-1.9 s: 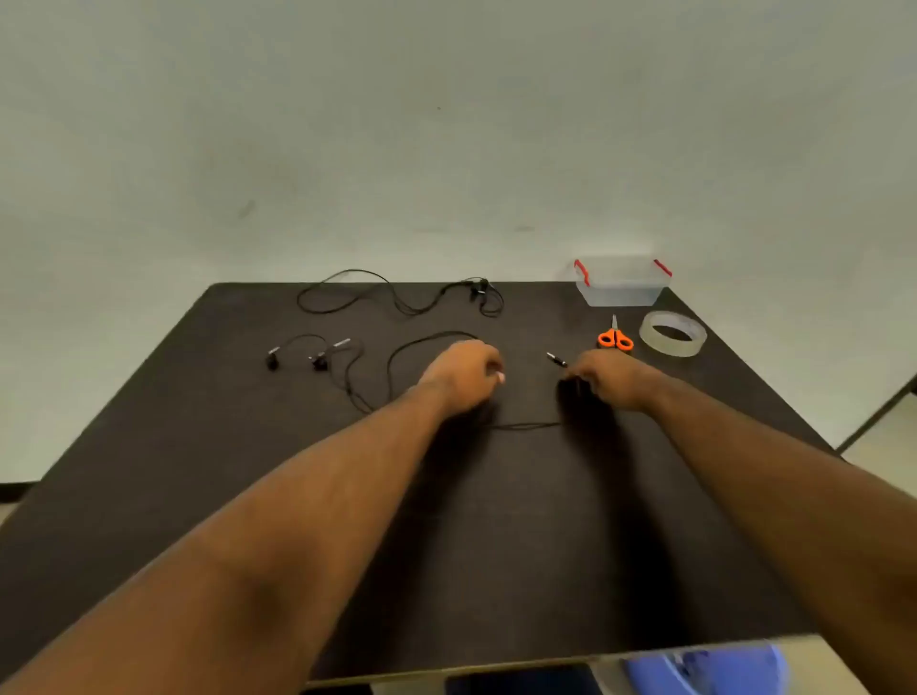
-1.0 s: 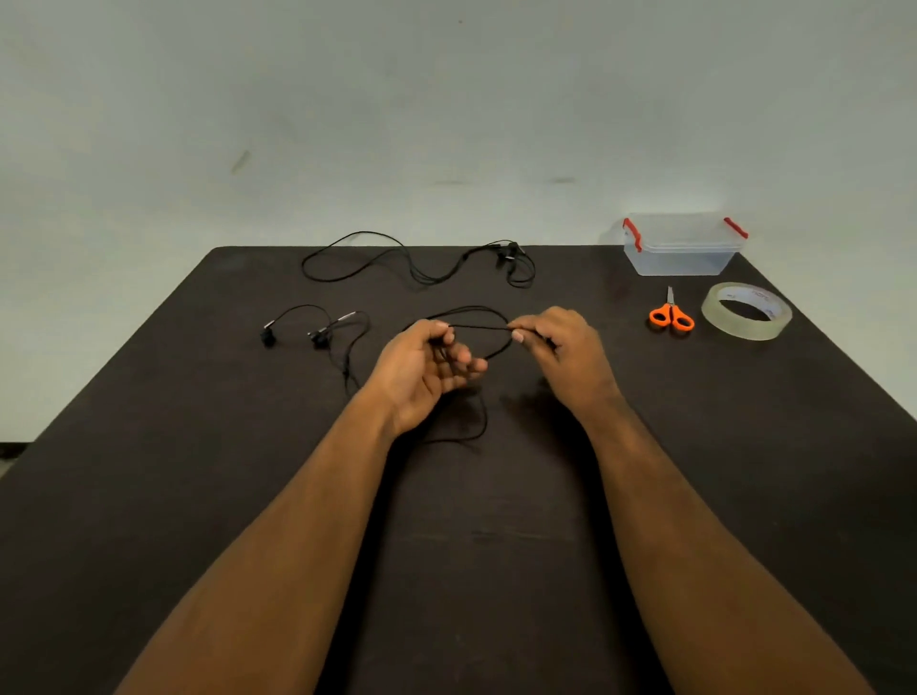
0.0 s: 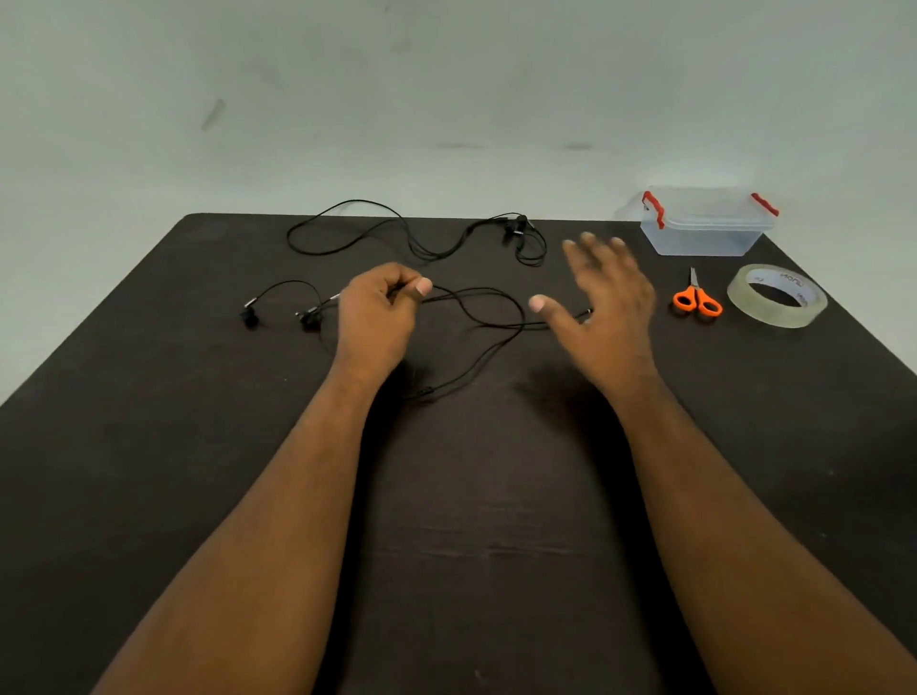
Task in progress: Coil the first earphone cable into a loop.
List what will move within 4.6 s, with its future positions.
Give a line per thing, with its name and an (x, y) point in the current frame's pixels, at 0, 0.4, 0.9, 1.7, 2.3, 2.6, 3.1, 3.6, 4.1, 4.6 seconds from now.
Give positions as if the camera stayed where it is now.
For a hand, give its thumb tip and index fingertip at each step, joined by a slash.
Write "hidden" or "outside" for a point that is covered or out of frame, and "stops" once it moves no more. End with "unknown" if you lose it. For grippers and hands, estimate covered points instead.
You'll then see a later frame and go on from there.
black wired earphones with silver accents: (451, 301) (466, 312) (455, 301) (471, 321) (468, 281) (450, 286) (484, 320) (480, 280) (488, 326) (487, 322)
left hand: (423, 279)/(425, 291) (484, 311)/(484, 327) (397, 278)/(398, 289) (486, 325)/(488, 334) (378, 274)/(377, 277) (423, 278)/(422, 281) (482, 317)/(484, 326) (377, 281)/(375, 284) (464, 319)/(464, 317) (462, 326)/(458, 329)
right hand: (537, 295)/(567, 244) (491, 327)/(488, 305) (577, 280)/(574, 271) (482, 334)/(477, 306) (605, 291)/(603, 282) (527, 308)/(563, 246) (491, 327)/(487, 311) (576, 278)/(575, 270) (470, 332)/(475, 268) (506, 320)/(508, 318)

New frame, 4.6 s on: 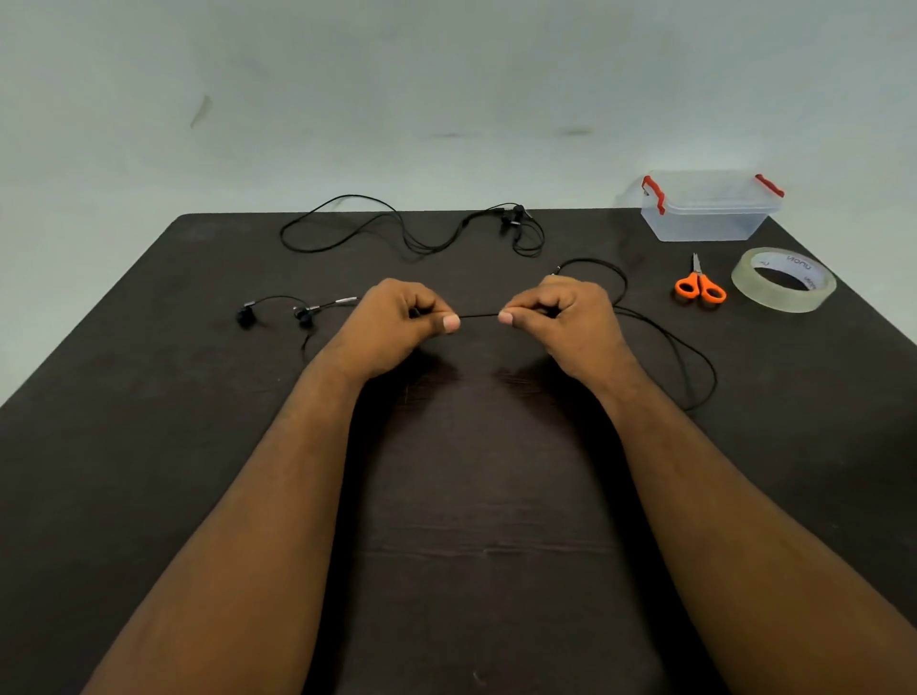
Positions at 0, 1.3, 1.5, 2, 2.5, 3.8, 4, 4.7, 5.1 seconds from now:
black wired earphones with silver accents: (483, 315) (489, 316) (509, 295) (511, 294) (508, 293) (506, 300) (502, 296) (499, 310) (490, 293)
left hand: (457, 320)/(453, 323) (470, 314)/(468, 316) (415, 301)/(414, 297) (389, 298)/(390, 293) (371, 282)/(376, 284) (432, 288)/(442, 293) (388, 278)/(395, 285) (500, 314)/(501, 284) (404, 282)/(406, 282)
right hand: (501, 313)/(504, 310) (489, 327)/(493, 303) (534, 298)/(536, 290) (538, 296)/(537, 291) (533, 296)/(533, 292) (517, 303)/(514, 296) (525, 302)/(519, 289) (507, 308)/(504, 302) (528, 298)/(525, 296)

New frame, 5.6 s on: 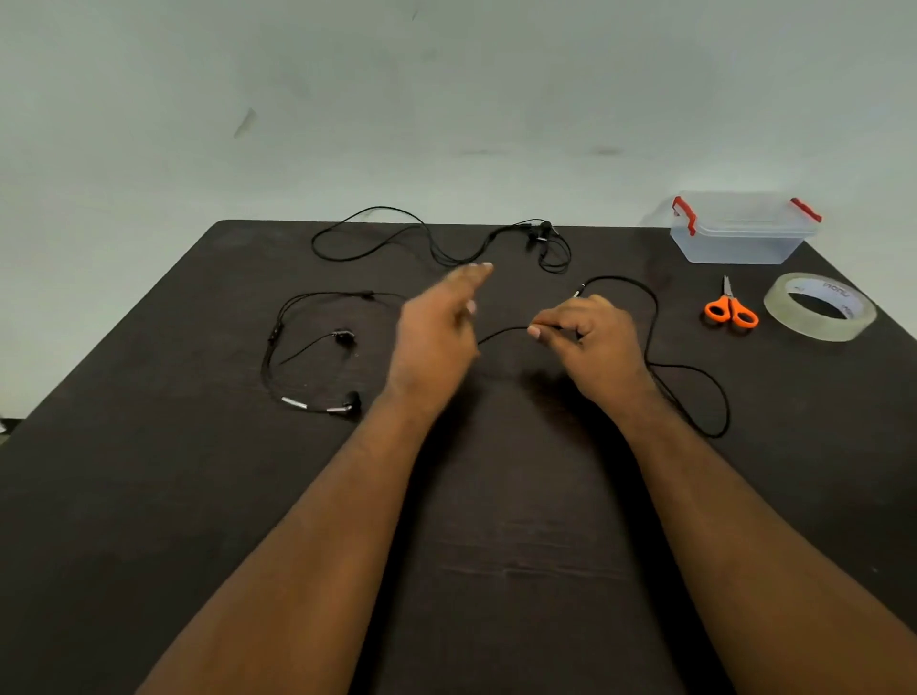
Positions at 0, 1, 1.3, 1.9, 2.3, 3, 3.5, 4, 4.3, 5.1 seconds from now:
black wired earphones with silver accents: (504, 330) (498, 318) (427, 305) (432, 294) (402, 304) (380, 302) (358, 315) (345, 322) (368, 307) (381, 304)
left hand: (460, 313)/(483, 266) (456, 304)/(471, 252) (503, 317)/(507, 317) (376, 296)/(393, 264) (508, 325)/(515, 320) (480, 306)/(483, 254) (442, 288)/(452, 291) (428, 276)/(437, 273) (523, 327)/(518, 344) (488, 293)/(492, 292)
right hand: (532, 328)/(532, 328) (546, 313)/(545, 316) (523, 321)/(521, 319) (559, 310)/(556, 312) (521, 329)/(517, 324) (537, 322)/(535, 320) (529, 330)/(526, 327) (479, 347)/(468, 363) (594, 271)/(574, 264) (499, 341)/(478, 327)

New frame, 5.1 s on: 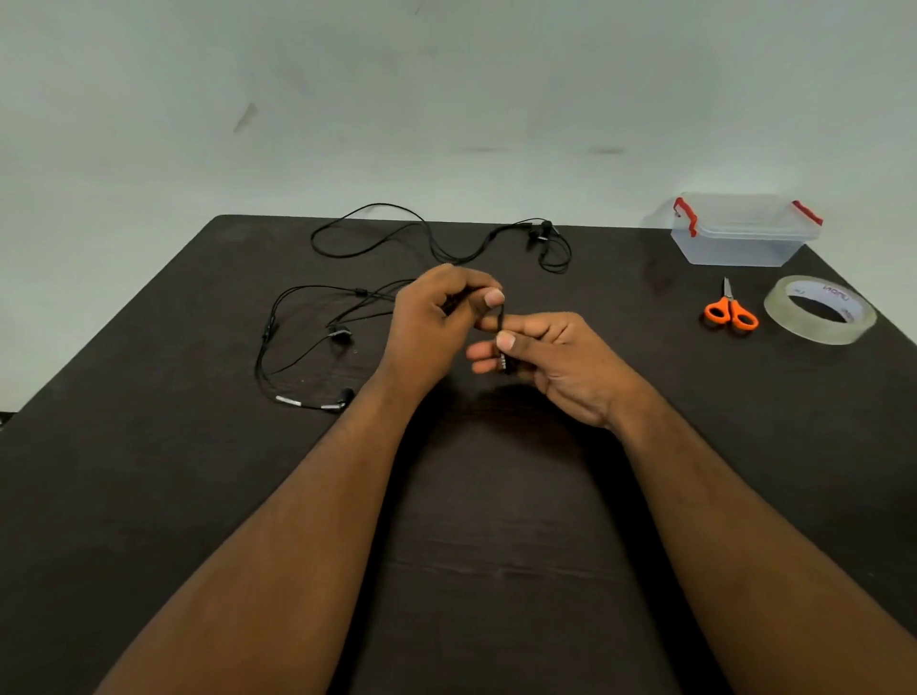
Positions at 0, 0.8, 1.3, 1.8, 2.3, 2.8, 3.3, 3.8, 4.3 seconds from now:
black wired earphones with silver accents: (380, 301) (405, 302) (384, 293) (426, 295) (405, 295) (422, 327) (509, 363) (543, 322) (503, 333)
left hand: (487, 291)/(492, 290) (505, 333)/(500, 337) (494, 306)/(490, 299) (522, 338)/(521, 334) (506, 303)/(512, 295) (522, 342)/(516, 350) (505, 307)/(505, 309) (516, 345)/(517, 347) (503, 311)/(504, 303)
right hand: (498, 339)/(477, 325) (519, 324)/(505, 303) (506, 347)/(480, 347) (575, 272)/(566, 249) (504, 364)/(479, 363) (561, 286)/(549, 273) (505, 355)/(479, 358) (563, 282)/(553, 265) (502, 338)/(494, 348)

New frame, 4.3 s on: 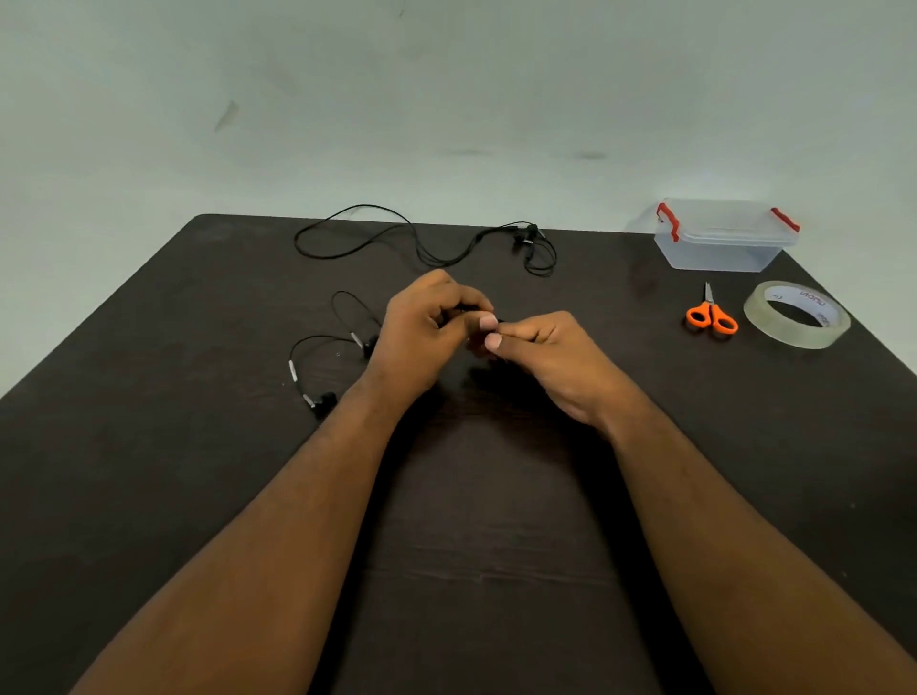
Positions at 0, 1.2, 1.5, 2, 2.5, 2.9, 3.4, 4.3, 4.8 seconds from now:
black wired earphones with silver accents: (487, 337) (503, 317) (477, 341) (530, 311) (526, 307) (511, 331) (508, 357) (504, 340) (515, 322)
left hand: (487, 314)/(487, 306) (488, 312)/(483, 316) (468, 286)/(466, 288) (496, 307)/(492, 343) (500, 345)/(512, 328) (500, 331)/(501, 318) (510, 346)/(513, 299) (500, 304)/(514, 322) (506, 334)/(507, 281)
right hand: (485, 342)/(478, 351) (497, 333)/(499, 351) (484, 347)/(472, 361) (555, 283)/(518, 271) (530, 289)/(521, 273) (508, 311)/(495, 303) (492, 335)/(488, 341) (509, 322)/(500, 327) (520, 308)/(511, 307)

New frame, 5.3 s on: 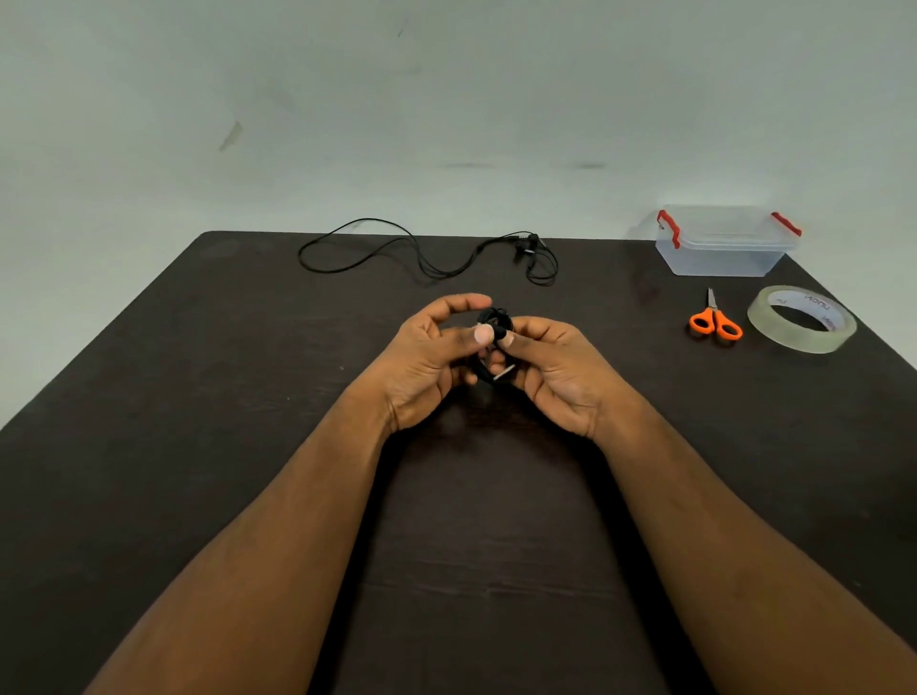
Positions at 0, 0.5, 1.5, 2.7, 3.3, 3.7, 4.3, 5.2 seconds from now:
black wired earphones with silver accents: (494, 341) (484, 339) (484, 341) (502, 346) (558, 401) (593, 404) (601, 409) (594, 412)
left hand: (495, 334)/(491, 302) (502, 355)/(481, 300) (479, 344)/(469, 301) (496, 340)/(496, 333) (509, 401)/(549, 395) (581, 416)/(580, 396) (589, 423)/(581, 392) (582, 428)/(572, 419)
right hand: (497, 336)/(483, 331) (489, 338)/(482, 335) (498, 335)/(497, 326) (516, 317)/(513, 302) (615, 404)/(584, 383) (648, 409)/(599, 387) (656, 411)/(609, 349) (606, 457)/(615, 430)

